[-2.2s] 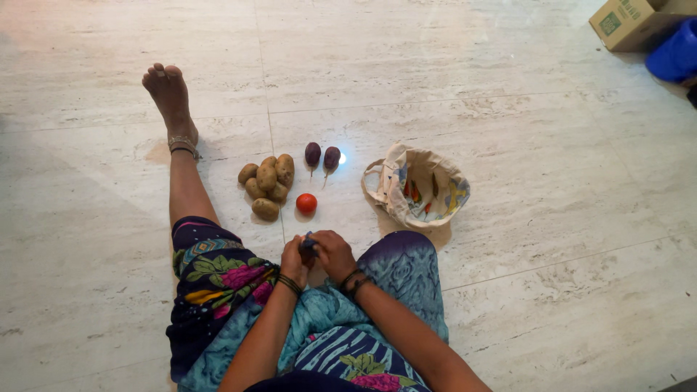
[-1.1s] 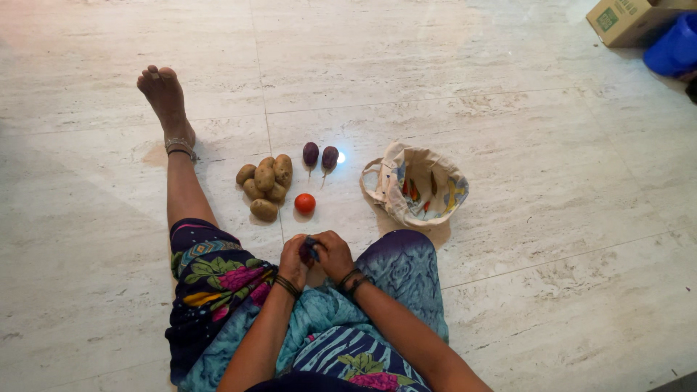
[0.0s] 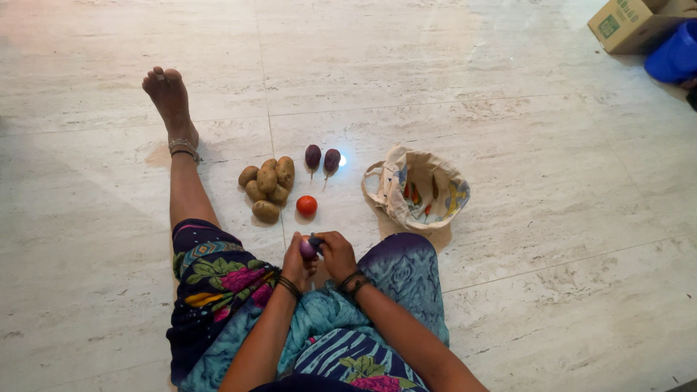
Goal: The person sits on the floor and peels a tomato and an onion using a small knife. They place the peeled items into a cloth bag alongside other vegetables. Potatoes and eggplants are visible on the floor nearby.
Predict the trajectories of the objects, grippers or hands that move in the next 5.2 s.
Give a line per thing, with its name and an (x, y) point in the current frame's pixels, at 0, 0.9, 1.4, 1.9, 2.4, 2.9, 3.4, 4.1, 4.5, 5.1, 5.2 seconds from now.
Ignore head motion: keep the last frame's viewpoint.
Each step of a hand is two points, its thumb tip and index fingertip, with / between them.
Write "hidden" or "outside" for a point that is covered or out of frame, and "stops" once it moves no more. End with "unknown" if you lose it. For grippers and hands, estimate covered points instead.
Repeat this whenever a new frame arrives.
left hand: (296, 232)/(311, 242) (287, 236)/(307, 239) (291, 237)/(311, 253) (300, 231)/(312, 239) (295, 230)/(306, 244) (303, 236)/(307, 237) (310, 236)/(321, 243) (310, 237)/(325, 254) (307, 234)/(323, 255) (308, 238)/(321, 262) (302, 236)/(317, 260)

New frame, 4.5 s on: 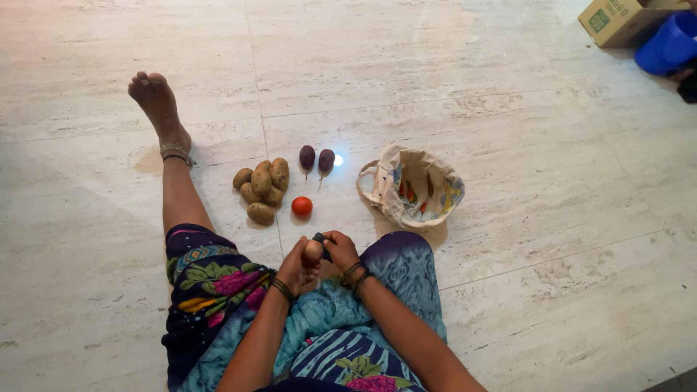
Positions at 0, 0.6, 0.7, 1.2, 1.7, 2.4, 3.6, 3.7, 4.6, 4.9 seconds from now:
small dark blue cloth: (320, 240) (315, 241) (305, 244) (306, 241) (311, 236) (304, 240) (304, 241) (310, 238) (303, 241) (313, 232)
left hand: (300, 236)/(316, 257) (301, 239)/(315, 264) (296, 238)/(311, 262) (286, 238)/(309, 252) (285, 237)/(308, 247) (287, 238)/(308, 248) (294, 238)/(309, 252) (303, 241)/(315, 258) (282, 238)/(302, 249) (289, 238)/(313, 248)
right hand: (323, 240)/(318, 236) (323, 242)/(316, 236) (318, 249)/(309, 243) (316, 249)/(311, 240) (316, 244)/(313, 235) (312, 250)/(308, 240) (311, 248)/(308, 239) (315, 242)/(313, 234) (308, 249)/(306, 240) (317, 237)/(315, 230)

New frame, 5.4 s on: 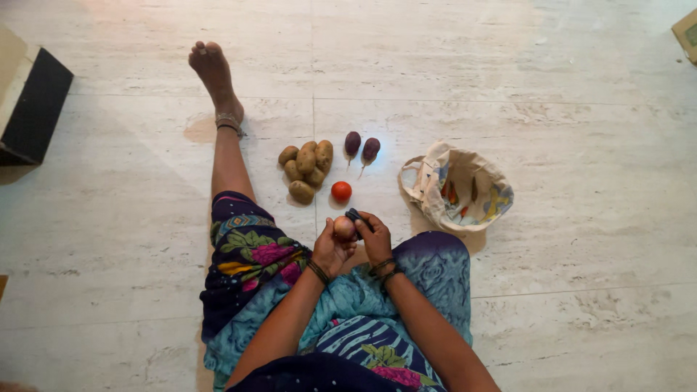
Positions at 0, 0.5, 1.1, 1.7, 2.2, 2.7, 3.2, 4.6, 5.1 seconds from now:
left hand: (326, 218)/(351, 230) (340, 221)/(345, 218) (339, 221)/(337, 209) (335, 219)/(334, 212) (335, 221)/(336, 216) (336, 221)/(343, 218) (340, 223)/(348, 220) (338, 225)/(345, 229) (333, 220)/(343, 224)

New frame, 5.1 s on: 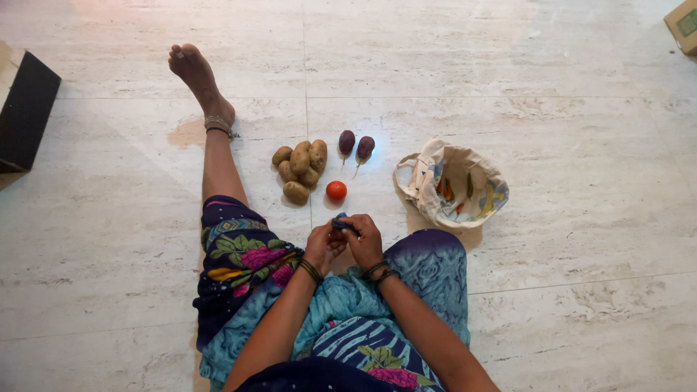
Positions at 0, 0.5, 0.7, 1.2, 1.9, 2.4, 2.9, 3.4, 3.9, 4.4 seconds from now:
small dark blue cloth: (340, 222) (339, 222) (343, 218) (338, 223) (338, 223) (352, 212) (346, 219) (339, 222) (348, 213) (348, 215)
right hand: (346, 230)/(344, 218) (345, 231)/(343, 220) (350, 226)/(348, 216) (344, 233)/(341, 223) (347, 231)/(343, 220) (357, 219)/(356, 212) (353, 226)/(351, 215) (345, 232)/(343, 221) (356, 216)/(353, 211) (352, 222)/(350, 217)

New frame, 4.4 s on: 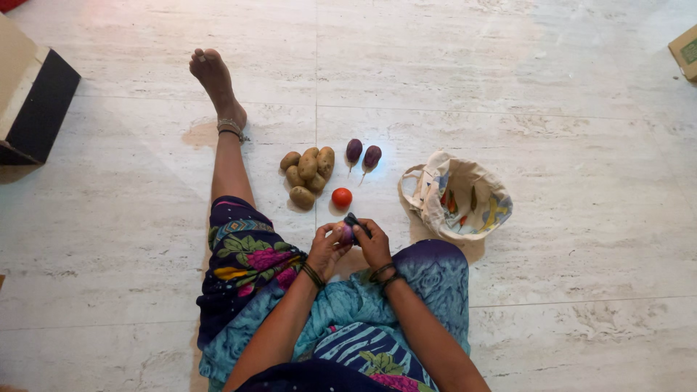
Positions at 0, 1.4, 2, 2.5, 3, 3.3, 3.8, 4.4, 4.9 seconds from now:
small red onion: (344, 233) (339, 240) (344, 246) (330, 229) (338, 233) (345, 237) (340, 234) (335, 236) (341, 242)
left hand: (338, 227)/(339, 225) (323, 221)/(344, 243) (331, 225)/(348, 250) (317, 219)/(327, 222) (332, 226)/(336, 223) (345, 235)/(341, 226) (346, 238)/(336, 227) (331, 224)/(333, 227) (336, 225)/(344, 235)
right hand: (355, 228)/(353, 223) (351, 232)/(347, 228) (351, 233)/(348, 227) (366, 228)/(365, 218) (352, 234)/(352, 226) (357, 231)/(357, 223) (353, 234)/(349, 226) (352, 242)/(345, 222) (358, 237)/(352, 226)

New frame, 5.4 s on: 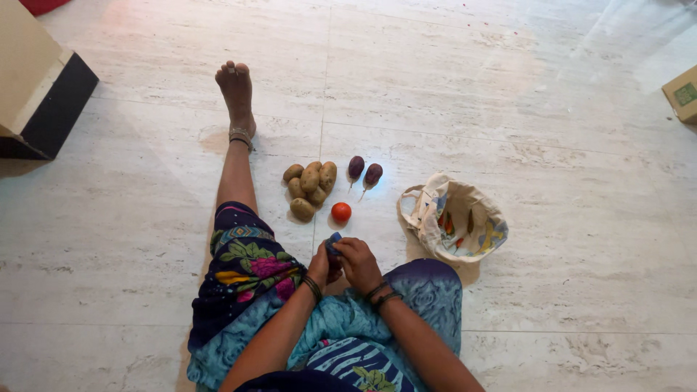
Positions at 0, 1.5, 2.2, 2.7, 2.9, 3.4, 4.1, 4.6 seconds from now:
small red onion: (333, 259) (331, 255) (331, 263) (329, 268) (330, 263) (340, 254) (345, 261) (347, 262)
small dark blue cloth: (333, 243) (342, 247) (343, 256) (333, 256) (334, 252) (342, 243) (348, 247) (350, 248)
left hand: (324, 240)/(337, 258) (317, 239)/(338, 259) (315, 250)/(340, 258) (312, 253)/(338, 258) (315, 243)/(332, 246) (333, 241)/(335, 241) (338, 245)/(343, 253) (339, 245)/(346, 256)
right hand: (343, 257)/(337, 245) (351, 257)/(346, 249) (355, 267)/(347, 257) (350, 265)/(340, 257) (348, 261)/(340, 253) (353, 252)/(348, 243) (360, 252)/(352, 241) (361, 252)/(354, 243)

